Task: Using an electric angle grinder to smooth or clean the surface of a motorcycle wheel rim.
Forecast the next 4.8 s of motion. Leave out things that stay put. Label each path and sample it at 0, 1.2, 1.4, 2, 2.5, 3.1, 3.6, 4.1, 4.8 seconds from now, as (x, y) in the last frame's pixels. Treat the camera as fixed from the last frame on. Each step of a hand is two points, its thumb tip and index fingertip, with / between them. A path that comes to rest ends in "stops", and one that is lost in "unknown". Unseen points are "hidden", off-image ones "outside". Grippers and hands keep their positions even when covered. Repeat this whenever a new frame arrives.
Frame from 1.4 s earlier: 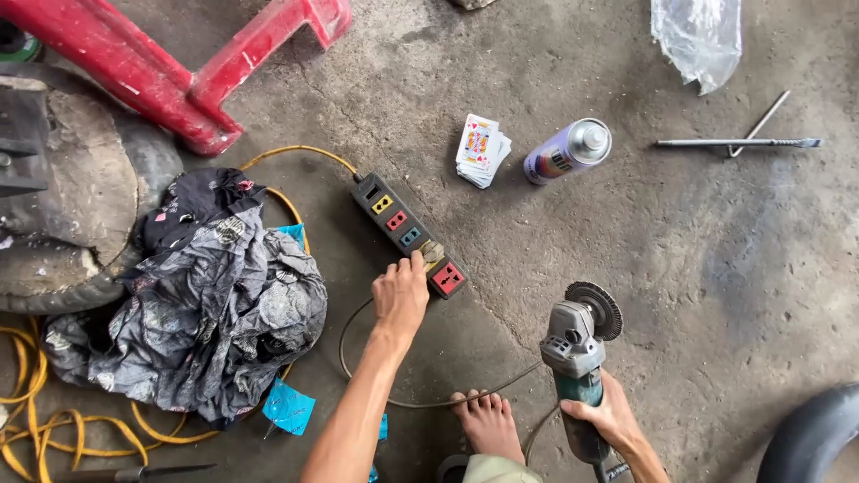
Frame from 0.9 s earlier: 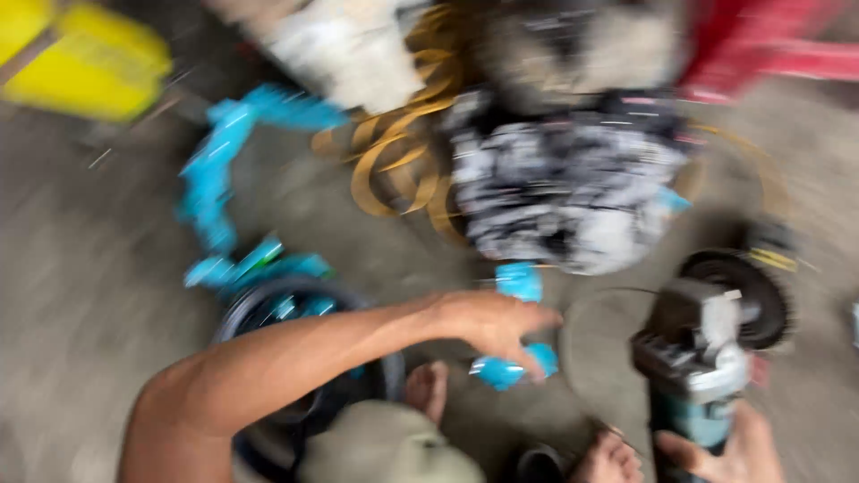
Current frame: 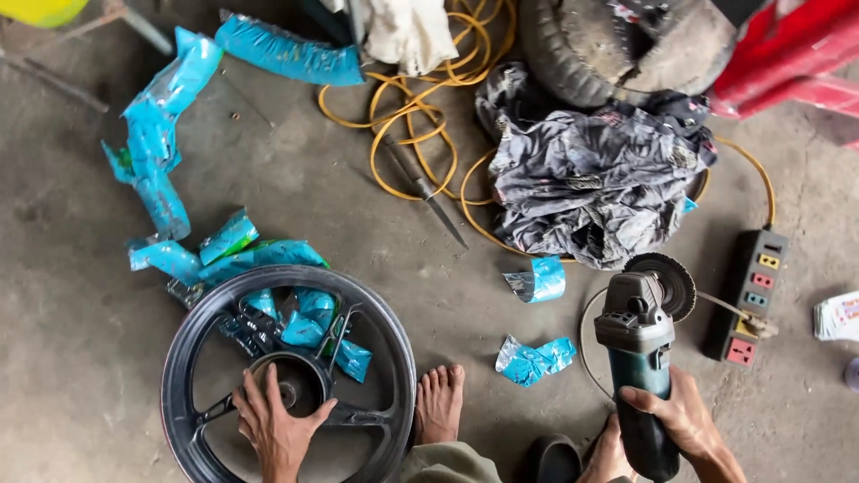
teal and grey angle grinder: (638, 352) (619, 338) (481, 325) (331, 299) (309, 293) (198, 267) (213, 242) (388, 262) (405, 274)
black motorcycle wheel rim: (289, 389) (342, 297) (342, 297) (342, 297) (342, 297) (340, 300) (349, 292) (349, 292) (354, 282)
left hand: (332, 402)/(269, 369) (349, 357)/(316, 338) (435, 379)/(438, 323) (333, 301)/(345, 286) (333, 289)/(327, 292) (224, 255)/(197, 267) (232, 232)/(222, 237) (404, 274)/(374, 237) (408, 287)/(392, 248)
right hand: (626, 391)/(643, 391) (623, 396)/(625, 369) (479, 380)/(472, 344) (348, 406)/(361, 357) (439, 340)/(461, 337) (450, 316)/(464, 294) (365, 374)/(378, 353) (455, 324)/(471, 325) (457, 333)/(462, 322)

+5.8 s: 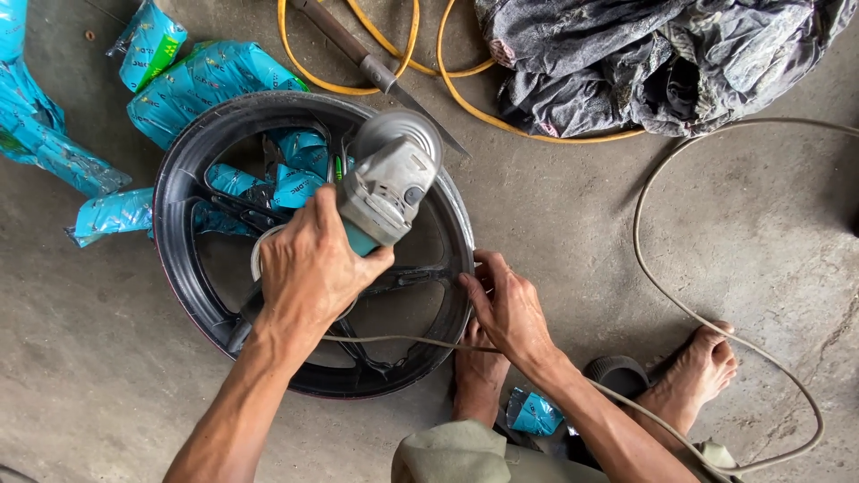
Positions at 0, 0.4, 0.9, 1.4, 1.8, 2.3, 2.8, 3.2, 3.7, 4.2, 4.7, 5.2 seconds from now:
teal and grey angle grinder: (365, 225) (377, 227) (386, 231) (369, 230) (374, 238) (380, 234) (344, 195) (321, 182) (315, 184) (327, 176) (352, 168) (356, 191)
left hand: (387, 240)/(333, 196) (394, 236)/(344, 192) (402, 246)/(356, 201) (389, 242)/(335, 200) (395, 250)/(344, 209) (399, 251)/(349, 207) (378, 211)/(311, 172) (355, 198)/(288, 164) (347, 197)/(278, 166) (363, 190)/(295, 162) (383, 192)/(313, 148) (382, 217)/(317, 174)

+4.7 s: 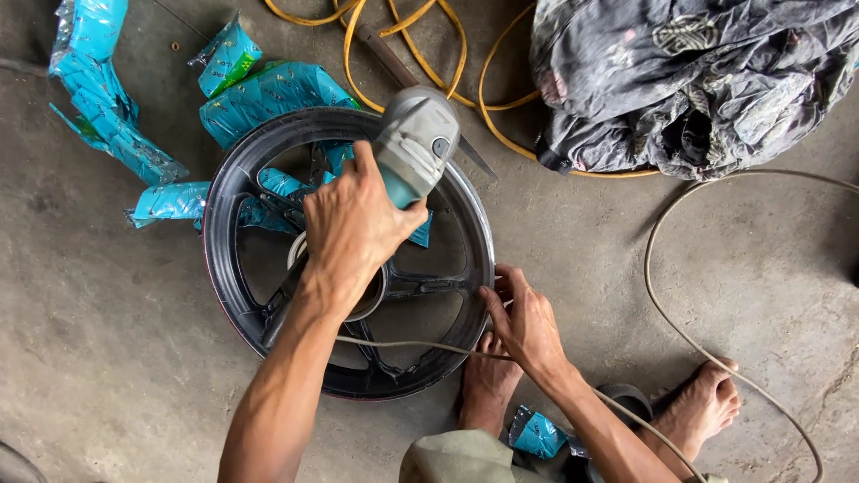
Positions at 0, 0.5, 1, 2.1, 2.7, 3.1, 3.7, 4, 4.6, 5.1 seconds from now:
teal and grey angle grinder: (399, 180) (398, 200) (406, 237) (423, 255) (419, 251) (427, 260) (423, 259) (418, 258) (424, 277) (423, 253)
left hand: (423, 203)/(366, 159) (419, 225)/(365, 182) (429, 255)/(381, 214) (441, 271)/(401, 227) (436, 262)/(395, 221) (441, 273)/(406, 230) (445, 273)/(404, 231) (440, 271)/(398, 229) (440, 290)/(403, 248) (444, 270)/(401, 230)
right hand: (483, 290)/(492, 274) (484, 292)/(493, 272) (474, 316)/(493, 321) stops

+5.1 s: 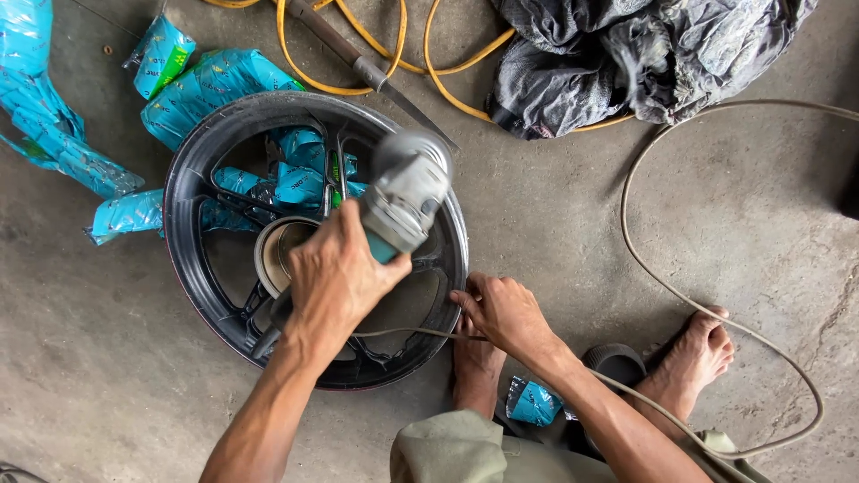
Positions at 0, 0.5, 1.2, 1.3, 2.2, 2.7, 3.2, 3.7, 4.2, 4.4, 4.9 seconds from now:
teal and grey angle grinder: (384, 235) (341, 192) (409, 250) (396, 239) (390, 253) (394, 274) (405, 245) (436, 245) (446, 241) (431, 244) (400, 237)
left hand: (408, 250)/(357, 214) (377, 203)/(306, 171) (430, 273)/(379, 227) (416, 260)/(367, 211) (415, 269)/(362, 230) (415, 292)/(373, 249) (425, 267)/(380, 218) (450, 274)/(418, 215) (455, 270)/(429, 209) (445, 272)/(407, 213) (424, 257)/(373, 209)

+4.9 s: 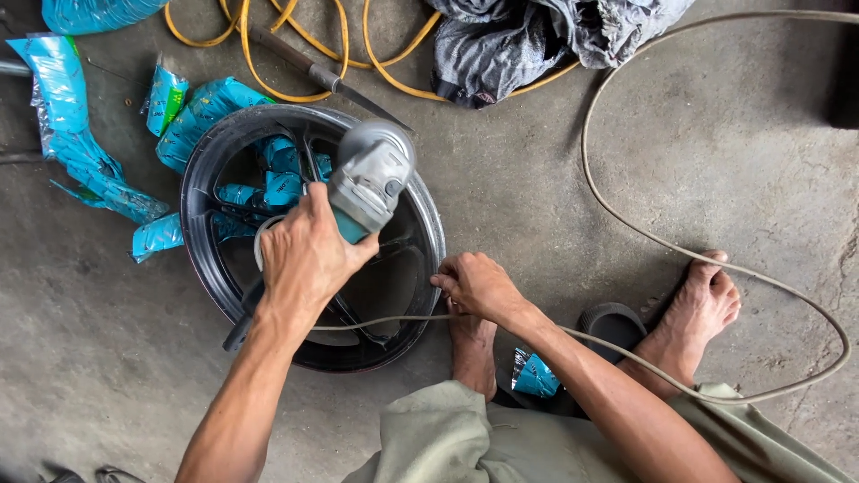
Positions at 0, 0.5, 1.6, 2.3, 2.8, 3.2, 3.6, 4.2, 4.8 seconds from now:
teal and grey angle grinder: (352, 217) (346, 228) (285, 229) (314, 222) (340, 227) (308, 189) (339, 201) (334, 151) (360, 172)
black motorcycle wheel rim: (311, 239) (306, 240) (297, 243) (293, 243) (296, 241) (298, 241) (304, 241) (317, 247) (319, 248)
left hand: (378, 233)/(321, 195) (377, 237)/(318, 206) (314, 233)/(253, 212) (337, 229)/(284, 205) (358, 237)/(311, 205) (330, 198)/(275, 181) (361, 212)/(307, 185) (358, 169)/(311, 117) (385, 198)/(340, 146)
right hand: (432, 279)/(443, 287) (433, 281)/(445, 291) (413, 209)/(437, 211) (424, 230)/(446, 232) (431, 237)/(445, 244) (425, 262)/(446, 262) (424, 276)/(453, 280) (433, 274)/(455, 278) (436, 275)/(450, 277)

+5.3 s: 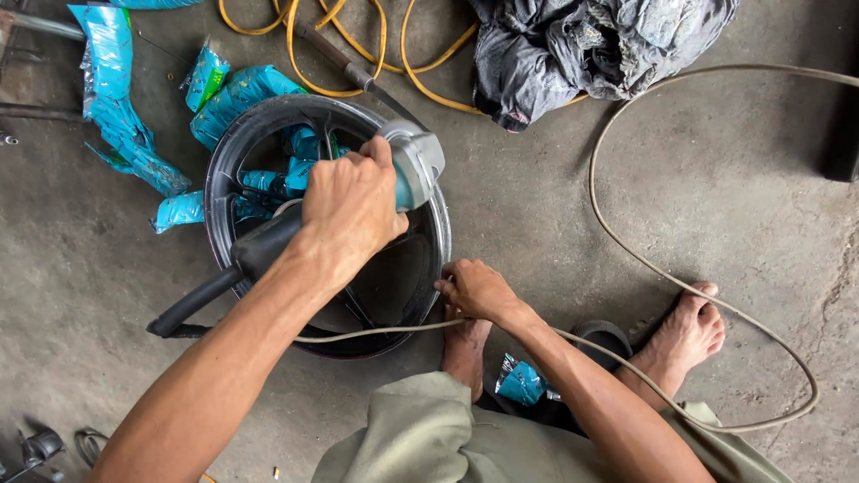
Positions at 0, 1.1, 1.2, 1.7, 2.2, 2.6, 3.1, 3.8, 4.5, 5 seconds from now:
teal and grey angle grinder: (389, 188) (376, 251) (376, 263) (377, 275) (286, 209) (251, 338) (271, 348) (305, 334) (330, 317) (317, 329)
black motorcycle wheel rim: (327, 229) (317, 220) (318, 222) (315, 225) (313, 224) (298, 226) (304, 226) (308, 223) (360, 241) (377, 226)
left hand: (400, 213)/(371, 162) (400, 269)/(362, 225) (400, 283)/(367, 239) (402, 295)/(371, 251) (322, 224)/(264, 193) (268, 338)/(256, 313) (284, 351)/(282, 333) (323, 330)/(311, 317) (340, 317)/(331, 307) (315, 333)/(322, 319)
right hand: (438, 283)/(444, 284) (451, 286)/(442, 285) (452, 287)/(442, 285) (451, 288)/(441, 285) (435, 281)/(448, 272) (402, 187)/(441, 211) (438, 229)/(438, 218) (431, 183)/(440, 192) (471, 175)/(481, 190) (467, 158)/(472, 164)

